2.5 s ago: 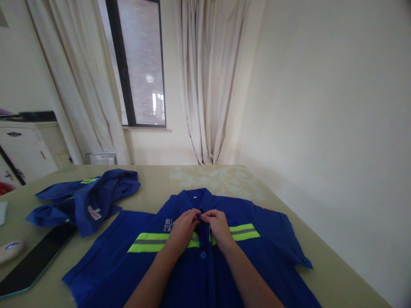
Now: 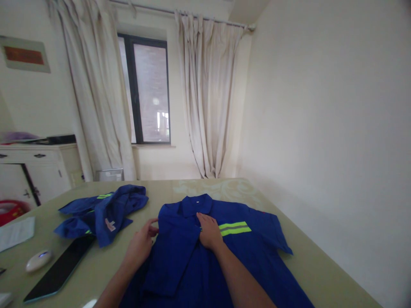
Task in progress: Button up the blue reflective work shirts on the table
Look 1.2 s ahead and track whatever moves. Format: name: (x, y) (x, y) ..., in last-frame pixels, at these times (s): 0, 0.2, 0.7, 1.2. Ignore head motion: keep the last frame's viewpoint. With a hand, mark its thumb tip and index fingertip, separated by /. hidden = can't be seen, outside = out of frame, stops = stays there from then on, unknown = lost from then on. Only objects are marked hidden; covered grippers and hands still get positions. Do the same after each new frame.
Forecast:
left hand: (151, 233)/(158, 220) (162, 246)/(157, 241) (128, 237)/(131, 234) (168, 235)/(168, 231)

